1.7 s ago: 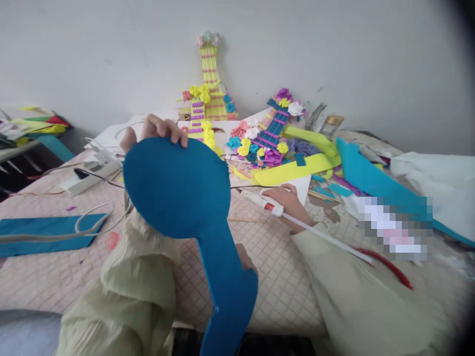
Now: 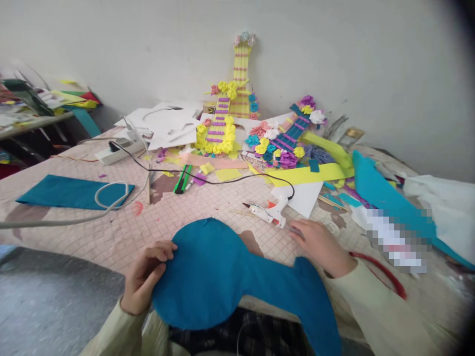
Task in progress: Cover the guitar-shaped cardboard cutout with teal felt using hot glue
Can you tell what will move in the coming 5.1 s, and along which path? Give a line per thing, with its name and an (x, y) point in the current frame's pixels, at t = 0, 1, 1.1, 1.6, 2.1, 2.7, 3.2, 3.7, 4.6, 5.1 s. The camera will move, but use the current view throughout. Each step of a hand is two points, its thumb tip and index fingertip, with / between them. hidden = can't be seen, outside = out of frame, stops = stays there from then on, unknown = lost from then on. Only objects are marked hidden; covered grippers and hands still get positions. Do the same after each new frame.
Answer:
teal felt-covered guitar cutout: (234, 277) (242, 271) (241, 270) (249, 268) (240, 273) (250, 278) (248, 280) (245, 285) stops
thin wooden stick: (251, 218) (234, 206) (233, 206) (222, 195) (241, 249) (255, 219) (234, 222) stops
left hand: (163, 265)/(164, 263) (181, 270)/(190, 272) (181, 270)/(192, 271) (189, 268)/(202, 267) (218, 237)/(222, 238) (224, 239)/(221, 224) (228, 247)/(226, 211) (227, 245)/(231, 225) (228, 245)/(231, 225) (229, 244)/(230, 231)
right hand: (291, 232)/(291, 230) (238, 207)/(239, 208) (232, 205)/(233, 208) (246, 179)/(248, 178) (256, 248)/(243, 244) (270, 225)/(261, 221) (251, 229)/(241, 224) (251, 231)/(238, 231) stops

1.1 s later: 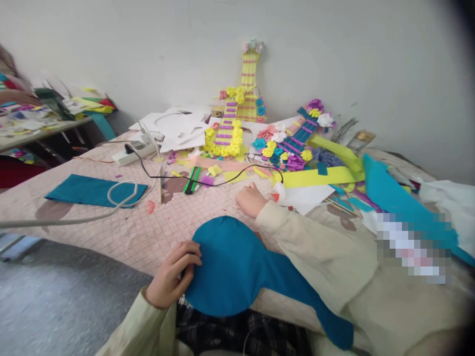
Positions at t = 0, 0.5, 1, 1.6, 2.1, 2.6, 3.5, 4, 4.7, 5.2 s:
teal felt-covered guitar cutout: (249, 269) (256, 268) (249, 271) (257, 277) (256, 279) (253, 284) stops
thin wooden stick: (242, 206) (243, 192) (251, 246) (264, 219) (243, 221) (244, 221) (246, 220) (245, 223) (243, 228) (242, 230)
left hand: (191, 266)/(201, 268) (199, 265)/(211, 264) (227, 236)/(230, 237) (232, 239)/(229, 224) (236, 246)/(234, 211) (235, 244)/(239, 225) (236, 245)/(239, 225) (236, 244)/(237, 231) stops
right hand: (239, 206)/(240, 209) (256, 180)/(257, 179) (263, 248)/(251, 244) (278, 227)/(268, 222) (258, 230)/(248, 225) (259, 232)/(246, 231) (259, 231)/(249, 232) (259, 232)/(249, 232) (255, 238)/(247, 240) (260, 243)/(253, 238)

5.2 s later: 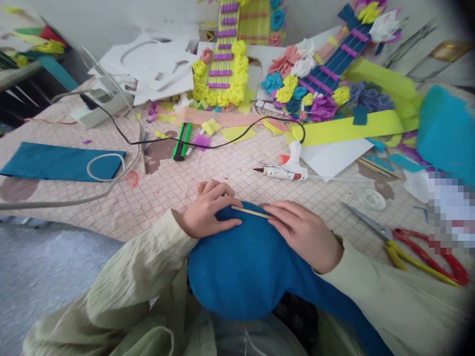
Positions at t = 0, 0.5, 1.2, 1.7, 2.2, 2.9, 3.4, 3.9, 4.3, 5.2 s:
teal felt-covered guitar cutout: (260, 265) (260, 266) (260, 267) (261, 270) (264, 271) (267, 286) (273, 275) (277, 268) (293, 281) (454, 71)
thin wooden stick: (252, 212) (253, 205) (253, 207) (250, 211) (259, 224) (269, 238) (240, 171) (144, 155) stops
left hand: (241, 222)/(241, 208) (242, 222)/(241, 199) (241, 222)/(245, 207) (241, 221)/(241, 197) (241, 225)/(244, 201) (262, 239)/(267, 235) (223, 186)/(224, 188) (137, 170)/(137, 172) (153, 204)/(159, 190) (265, 196)/(292, 169)
right hand: (272, 219)/(262, 213) (280, 208)/(270, 210) (272, 212)/(256, 212) (270, 233)/(258, 232) (293, 236)/(278, 237) (292, 248)/(280, 244) unknown

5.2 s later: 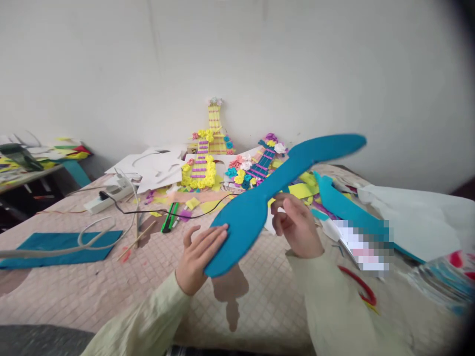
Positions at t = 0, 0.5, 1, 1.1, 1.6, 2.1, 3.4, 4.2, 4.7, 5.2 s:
teal felt-covered guitar cutout: (260, 198) (242, 211) (236, 238) (234, 241) (234, 253) (232, 259) (242, 235) (235, 231) (201, 241) (214, 258)
left hand: (217, 250)/(226, 233) (214, 225)/(219, 218) (217, 227)/(218, 223) (214, 228)/(215, 225) (204, 233)/(214, 234) (214, 242)/(216, 251) (206, 249)/(209, 240) (207, 244)/(206, 233) (225, 264)/(243, 263) (178, 251)/(199, 251)
right hand: (282, 197)/(279, 205) (260, 207)/(254, 205) (251, 221)/(245, 222) (252, 219)/(244, 221) (246, 230)/(250, 238) (243, 236)/(244, 241) (255, 220)/(254, 221) (261, 218)/(249, 222) (241, 240)/(230, 229) (243, 244)/(238, 233)

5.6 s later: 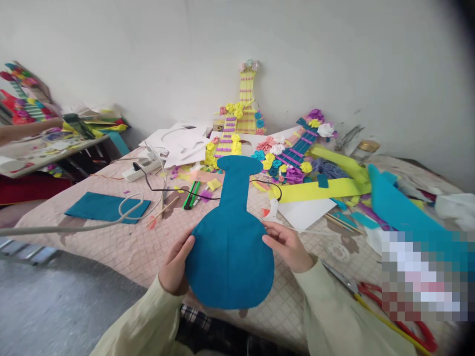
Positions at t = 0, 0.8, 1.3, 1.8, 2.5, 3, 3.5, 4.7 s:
teal felt-covered guitar cutout: (231, 242) (209, 243) (205, 258) (191, 263) (197, 264) (231, 277) (226, 273) (228, 233)
white hot glue gun: (271, 213) (271, 213) (271, 213) (271, 212) (303, 171) (307, 184) (310, 197) (322, 204)
left hand: (196, 235)/(199, 227) (177, 240)/(179, 232) (170, 255)/(176, 245) (157, 258)/(164, 256) (170, 259)/(177, 254) (189, 267)/(200, 260) (196, 252)/(199, 246) (204, 224)/(206, 219)
right hand: (263, 236)/(258, 224) (288, 220)/(284, 222) (280, 213)/(264, 210) (281, 207)/(272, 205) (301, 188)/(301, 191) unknown

